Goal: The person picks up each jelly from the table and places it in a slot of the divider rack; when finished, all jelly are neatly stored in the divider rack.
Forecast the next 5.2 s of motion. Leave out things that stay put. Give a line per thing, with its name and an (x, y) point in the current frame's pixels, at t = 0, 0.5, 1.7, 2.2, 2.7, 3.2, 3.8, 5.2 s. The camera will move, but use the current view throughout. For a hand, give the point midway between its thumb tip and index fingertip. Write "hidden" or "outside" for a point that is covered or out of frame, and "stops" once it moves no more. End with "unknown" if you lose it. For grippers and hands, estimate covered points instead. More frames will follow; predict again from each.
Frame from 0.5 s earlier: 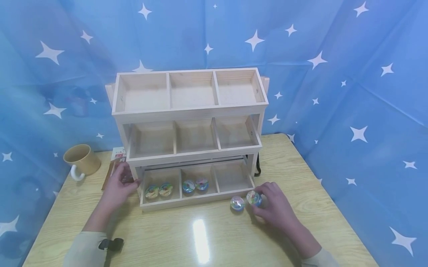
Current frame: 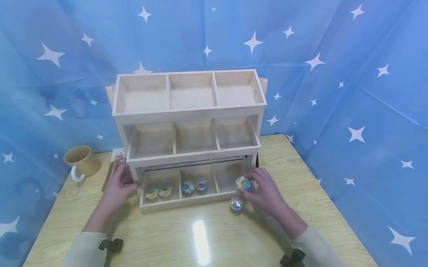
small jelly cup with yellow-blue lid: (243, 183) (231, 178) (223, 180) stops
small jelly cup with pink-blue lid: (236, 204) (236, 204) (236, 204) (236, 204) (236, 204) (236, 204) (235, 204) (241, 180)
right hand: (249, 186) (236, 179) (226, 181) (227, 181) (234, 184) (243, 200) (240, 206) (246, 184)

